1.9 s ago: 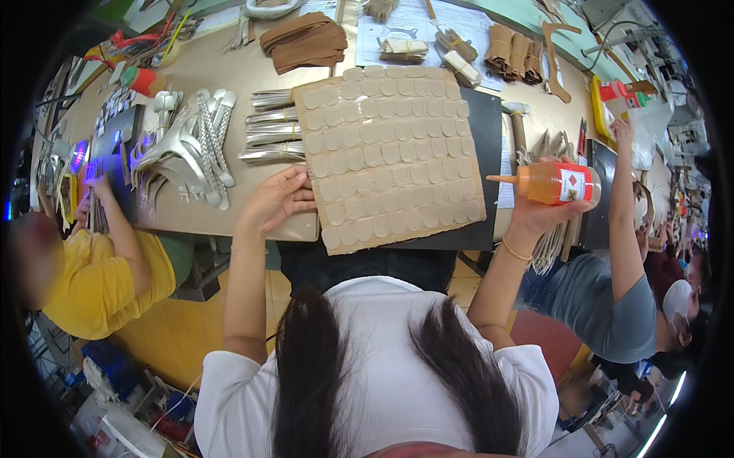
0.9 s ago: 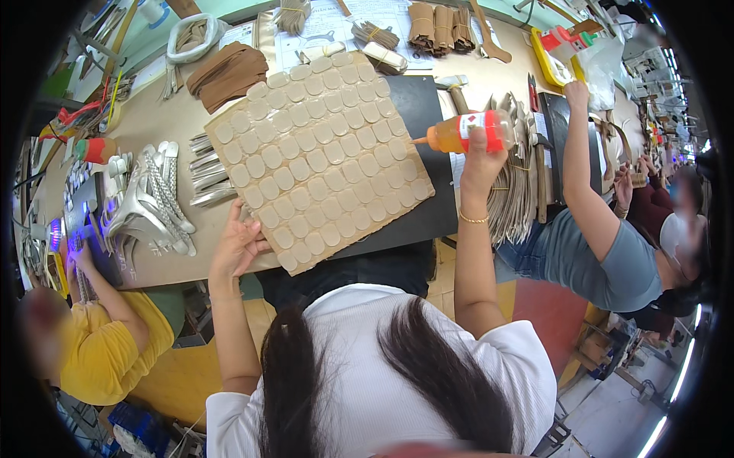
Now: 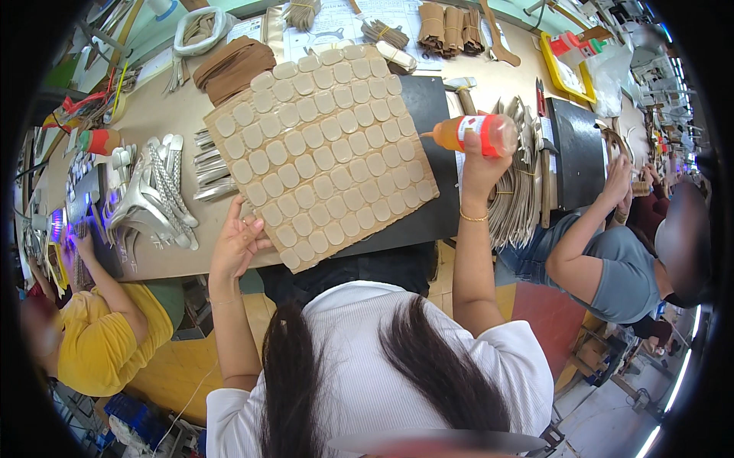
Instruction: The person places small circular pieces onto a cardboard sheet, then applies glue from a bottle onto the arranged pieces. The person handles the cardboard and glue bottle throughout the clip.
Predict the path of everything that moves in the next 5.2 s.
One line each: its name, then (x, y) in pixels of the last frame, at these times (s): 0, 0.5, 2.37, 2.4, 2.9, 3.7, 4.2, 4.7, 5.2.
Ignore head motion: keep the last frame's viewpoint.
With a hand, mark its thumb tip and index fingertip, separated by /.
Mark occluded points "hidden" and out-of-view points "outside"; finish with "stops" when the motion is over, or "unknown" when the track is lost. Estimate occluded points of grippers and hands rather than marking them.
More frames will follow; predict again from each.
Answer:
orange glue squeeze bottle with red and white label: (473, 134) (462, 144) (449, 160) (448, 160) (454, 148) (447, 146) (443, 161) (462, 158) (444, 167)
right hand: (463, 129)/(483, 115) (459, 138)/(472, 124) (445, 158)/(464, 137) (443, 158)/(463, 136) (467, 147)/(467, 129) (446, 147)/(463, 123) (449, 162)/(455, 140) (485, 158)/(482, 134) (475, 177)/(453, 139)

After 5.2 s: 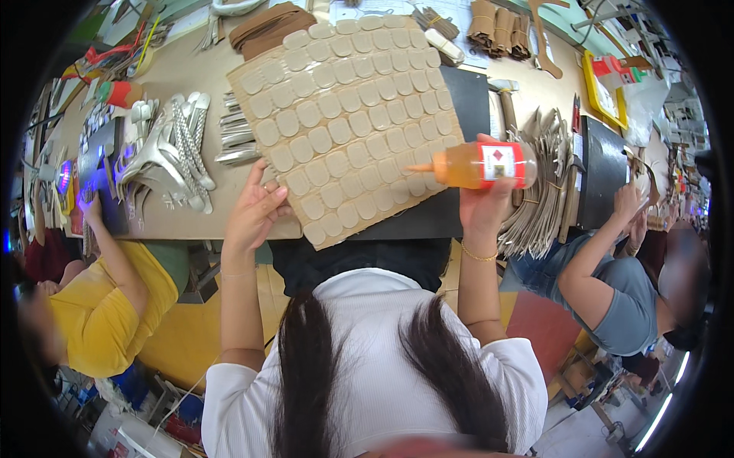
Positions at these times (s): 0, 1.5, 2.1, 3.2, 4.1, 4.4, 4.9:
orange glue squeeze bottle with red and white label: (483, 165) (455, 180) (472, 165) (458, 164) (470, 170) (490, 169) (483, 155)
right hand: (514, 181)/(494, 139) (442, 185)/(464, 162) (465, 170)/(491, 150) (450, 170)/(473, 147) (468, 173)/(480, 159) (490, 169)/(505, 156) (483, 155)/(495, 143)

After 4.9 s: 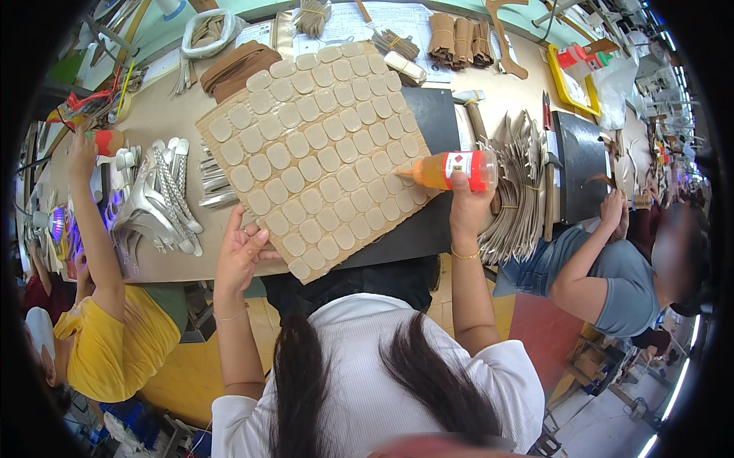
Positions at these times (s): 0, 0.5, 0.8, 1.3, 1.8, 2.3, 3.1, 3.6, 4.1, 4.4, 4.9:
orange glue squeeze bottle with red and white label: (453, 172) (469, 177) (455, 181) (478, 182) (469, 178) (469, 168) (459, 163) (463, 164) (474, 167) (469, 174) (479, 174)
left hand: (265, 229)/(255, 200) (265, 229)/(254, 199) (264, 230)/(253, 199) (261, 225)/(249, 194) (259, 222)/(246, 190) (262, 218)/(253, 185) (261, 222)/(252, 191) stops
right hand: (452, 172)/(465, 157) (477, 177)/(485, 165) (454, 181)/(462, 173) (486, 187)/(487, 167) (498, 185)/(475, 155) (502, 178)/(475, 146) (457, 163)/(467, 148) (454, 162)/(467, 151) (462, 163)/(477, 155) (458, 170)/(470, 163) (469, 169)/(485, 160)

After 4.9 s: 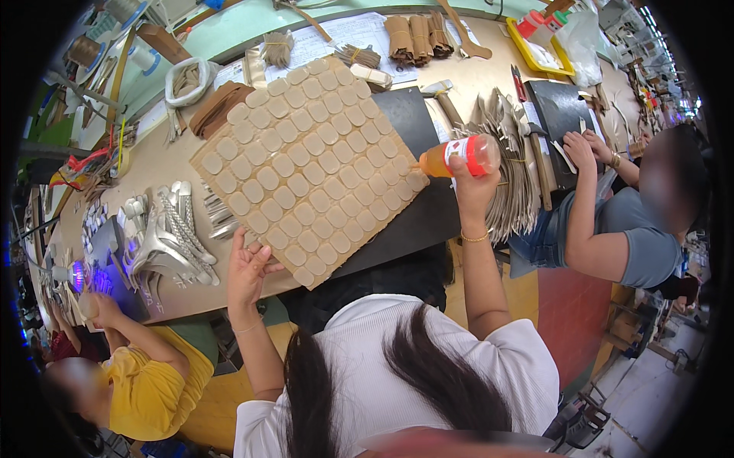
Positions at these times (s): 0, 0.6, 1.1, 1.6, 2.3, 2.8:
orange glue squeeze bottle with red and white label: (458, 158) (444, 148) (457, 156) (467, 155) (470, 162) (461, 169)
right hand: (446, 155)/(461, 144) (434, 146)/(451, 134) (446, 152)/(460, 141) (456, 151)/(469, 143) (457, 158)/(472, 150) (450, 166)/(464, 158)

